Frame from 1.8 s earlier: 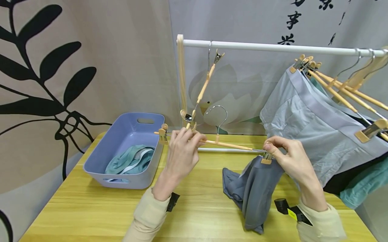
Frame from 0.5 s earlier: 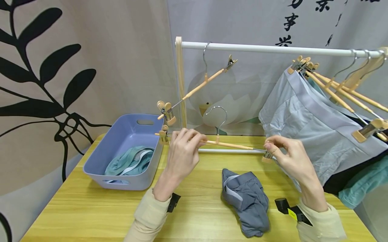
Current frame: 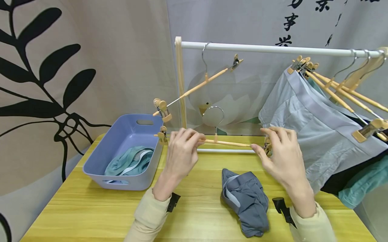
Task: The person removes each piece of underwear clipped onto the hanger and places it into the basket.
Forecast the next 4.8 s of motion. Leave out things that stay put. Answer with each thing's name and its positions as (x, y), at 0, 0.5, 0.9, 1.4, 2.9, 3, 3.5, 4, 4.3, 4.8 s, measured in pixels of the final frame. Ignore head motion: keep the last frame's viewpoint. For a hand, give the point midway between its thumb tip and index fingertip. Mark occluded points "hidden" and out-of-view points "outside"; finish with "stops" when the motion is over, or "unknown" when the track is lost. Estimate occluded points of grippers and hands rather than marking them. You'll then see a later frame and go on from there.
dark gray underwear: (247, 200) (247, 200) (247, 200) (247, 200) (222, 181) (213, 173) (151, 139) (134, 145) (141, 159) (127, 162)
wooden clip hanger: (215, 142) (222, 144) (225, 145) (232, 141) (242, 138) stops
left hand: (201, 140) (207, 142) (212, 143) (234, 163) (214, 173) (205, 166) (141, 135) (121, 140) (124, 144) (140, 141)
right hand: (252, 137) (228, 146) (231, 146) (238, 143) (248, 141) stops

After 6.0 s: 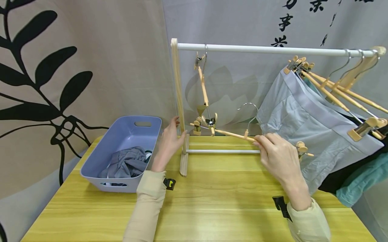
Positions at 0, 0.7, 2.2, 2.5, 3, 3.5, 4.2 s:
wooden clip hanger: (246, 137) (249, 135) (256, 84) (251, 80) (238, 81) (228, 85) (220, 85)
right hand: (252, 140) (256, 137) (263, 88) (258, 85) (245, 87) (238, 89) (220, 91)

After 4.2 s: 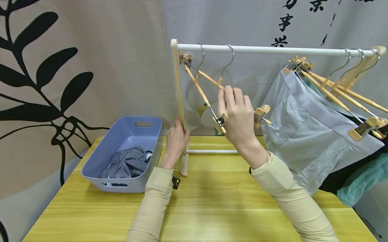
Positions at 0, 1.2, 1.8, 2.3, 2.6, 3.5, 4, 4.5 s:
light gray underwear: (311, 132) (311, 132) (311, 132) (311, 132) (311, 132) (296, 131) stops
right hand: (220, 91) (223, 122) (258, 109) (297, 91) (318, 84) (326, 97) (328, 93) (325, 93)

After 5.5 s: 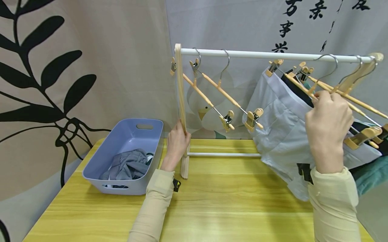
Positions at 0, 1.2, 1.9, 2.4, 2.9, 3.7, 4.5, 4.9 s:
light gray underwear: (293, 134) (282, 139) (275, 143) (269, 146) (263, 152) (259, 156) (261, 159) (258, 162)
wooden clip hanger: (310, 94) (295, 100) (288, 106) (284, 109) (278, 115) (277, 124) (280, 126) (274, 129)
left hand: (180, 125) (180, 125) (180, 126) (180, 126) (181, 127) (180, 122) (188, 125) (192, 125)
right hand: (313, 98) (298, 103) (292, 108) (288, 111) (282, 116) (281, 126) (284, 129) (279, 131)

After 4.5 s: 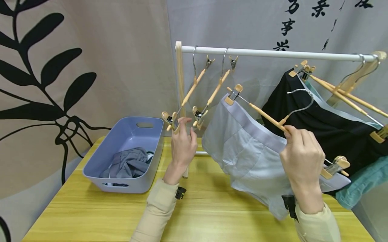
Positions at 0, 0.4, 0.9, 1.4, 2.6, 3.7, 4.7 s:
light gray underwear: (261, 159) (258, 161) (249, 169) (243, 173) (240, 175) (238, 176) (237, 177)
wooden clip hanger: (281, 126) (275, 128) (262, 136) (251, 140) (249, 145) (247, 146) (246, 147)
left hand: (188, 124) (192, 124) (196, 118) (198, 123) (195, 131) stops
right hand: (285, 128) (279, 130) (267, 136) (258, 141) (254, 145) stops

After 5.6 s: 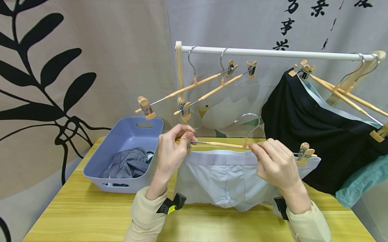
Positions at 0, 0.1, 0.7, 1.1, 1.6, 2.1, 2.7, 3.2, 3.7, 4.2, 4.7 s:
light gray underwear: (236, 178) (236, 178) (241, 191) (253, 196) (253, 196) (253, 197) (252, 198) (257, 195) stops
wooden clip hanger: (245, 147) (245, 147) (244, 146) (244, 146) (240, 146) (236, 148) (231, 150) (225, 149) (222, 148) stops
left hand: (191, 132) (191, 132) (191, 132) (192, 133) (189, 127) (216, 145) (214, 148) (205, 147) (200, 146) stops
right hand: (252, 147) (252, 147) (252, 148) (252, 148) (247, 148) (243, 149) (239, 149) (269, 139) (272, 143) stops

